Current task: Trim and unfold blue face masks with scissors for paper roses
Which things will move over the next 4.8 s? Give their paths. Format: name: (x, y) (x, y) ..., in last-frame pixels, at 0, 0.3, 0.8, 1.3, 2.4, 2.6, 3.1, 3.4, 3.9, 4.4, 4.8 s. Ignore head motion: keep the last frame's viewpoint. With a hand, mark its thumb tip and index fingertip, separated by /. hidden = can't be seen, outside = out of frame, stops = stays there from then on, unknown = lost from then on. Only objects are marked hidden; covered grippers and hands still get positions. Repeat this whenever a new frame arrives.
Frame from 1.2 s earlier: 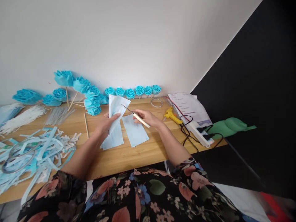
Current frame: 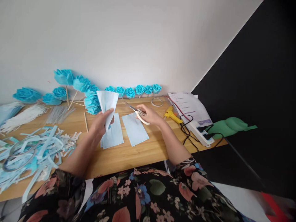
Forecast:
white-handled scissors: (138, 113) (139, 116) (144, 113) stops
light blue face mask: (111, 108) (110, 107) (126, 114) (131, 127) (125, 127) (125, 128) (123, 120) (124, 119) (124, 119) (124, 117) (113, 127)
thin nose wire strip: hidden hidden hidden hidden hidden hidden (85, 98) (62, 103) hidden hidden hidden
right hand: (136, 118)/(136, 109) (141, 119)/(138, 114) (130, 113)/(133, 118) (127, 119)/(126, 118) (127, 119)/(129, 122) (127, 119)/(128, 122) (128, 117)/(130, 120) (129, 117)/(130, 120) (129, 115)/(131, 120) (133, 111)/(130, 115) (138, 114)/(139, 115)

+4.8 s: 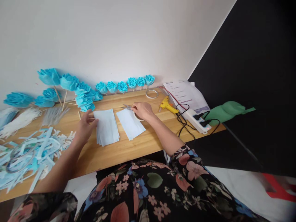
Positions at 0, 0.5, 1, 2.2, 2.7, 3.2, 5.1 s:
white-handled scissors: (132, 109) (133, 109) (143, 101) (143, 101) (143, 101) (143, 101) (128, 106)
light blue face mask: (131, 124) (131, 124) (131, 124) (121, 111) (116, 111) (111, 114) hidden
left hand: (99, 119)/(94, 109) (126, 123)/(128, 119) (125, 121)/(127, 119) (118, 113)/(116, 104) (118, 114)/(119, 113) (123, 120)/(121, 118) unknown
right hand: (132, 108)/(134, 109) (133, 111)/(133, 108) (131, 108)/(136, 107) (128, 102)/(133, 109) (126, 103)/(128, 107) (122, 107)/(123, 108) (128, 112)/(125, 103)

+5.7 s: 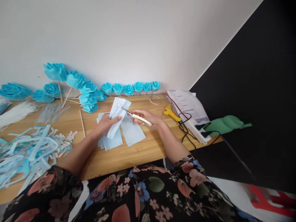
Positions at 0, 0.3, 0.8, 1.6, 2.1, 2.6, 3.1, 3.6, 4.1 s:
white-handled scissors: (134, 116) (135, 116) (135, 114) (142, 111) stops
light blue face mask: (117, 115) (118, 115) (111, 110) (122, 115) (128, 125) (125, 126) (125, 128) (125, 127) (122, 120)
left hand: (123, 118)/(118, 120) (123, 118)/(118, 120) (116, 111)/(113, 114) (127, 119)/(124, 112) (123, 118)/(125, 111) (122, 115)/(120, 115) (124, 118)/(122, 117) (118, 113)/(116, 114) (107, 104)/(105, 107)
right hand: (133, 122)/(128, 116) (133, 120)/(128, 117) (134, 119)/(131, 111) (127, 115)/(128, 118) (125, 118)/(124, 119) (126, 117)/(126, 119) (126, 118)/(128, 121) (126, 118)/(126, 120) (128, 116)/(128, 118)

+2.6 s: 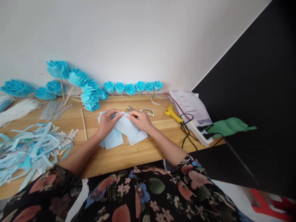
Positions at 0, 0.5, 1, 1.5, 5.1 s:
light blue face mask: (126, 126) (127, 127) (129, 126) (125, 121) (137, 115)
left hand: (123, 114)/(122, 115) (126, 117)/(123, 117) (119, 112)/(117, 113) (109, 103)/(106, 106) (86, 93)/(81, 84)
right hand: (127, 116)/(128, 118) (127, 117)/(129, 121) (127, 117)/(128, 119) (129, 115)/(130, 118) (133, 110)/(132, 112)

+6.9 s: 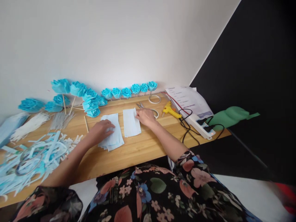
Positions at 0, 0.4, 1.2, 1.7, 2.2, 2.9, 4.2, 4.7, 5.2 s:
white-handled scissors: (147, 110) (147, 110) (147, 110) (147, 110) (145, 112) (131, 105) (128, 112) (131, 114) (136, 110)
light blue face mask: (131, 122) (128, 117) (125, 112) (124, 112) (111, 106) (103, 105) (107, 109) (94, 104) (114, 113)
left hand: (112, 129)/(114, 128) (119, 114)/(111, 103) (128, 118)/(126, 116) (128, 119)/(125, 119) (116, 110)/(115, 110) (115, 110)/(113, 109) (118, 114)/(115, 116) (109, 107)/(107, 106) (127, 118)/(125, 113)
right hand: (137, 115)/(138, 116) (130, 109)/(131, 109) (130, 109)/(132, 111) (130, 107)/(132, 116) (143, 113)/(145, 108) (133, 111)/(129, 103) (131, 117)/(126, 113) (134, 117)/(133, 111) (126, 115)/(129, 118)

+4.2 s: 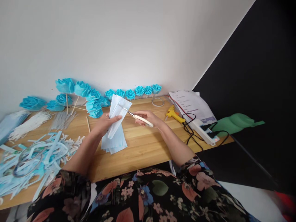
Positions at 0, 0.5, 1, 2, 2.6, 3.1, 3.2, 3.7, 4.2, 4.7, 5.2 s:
white-handled scissors: (137, 117) (137, 117) (145, 115) stops
light blue face mask: (118, 113) (107, 108) (124, 118) (130, 130) (130, 127) (128, 124) (128, 125) (127, 126) (128, 126) (130, 128) (132, 128)
left hand: (122, 117)/(119, 118) (113, 109)/(111, 108) (131, 120)/(129, 116) (127, 118)/(125, 119) (122, 112)/(118, 105) (124, 116)/(121, 112) (126, 116)/(125, 114) (128, 119)/(126, 120) (122, 114)/(120, 113) (124, 115)/(122, 109) (123, 115)/(122, 116)
right hand: (136, 121)/(131, 115) (138, 120)/(136, 114) (130, 117)/(133, 121) (129, 120)/(131, 124) (131, 118)/(130, 119) (131, 118)/(132, 120) stops

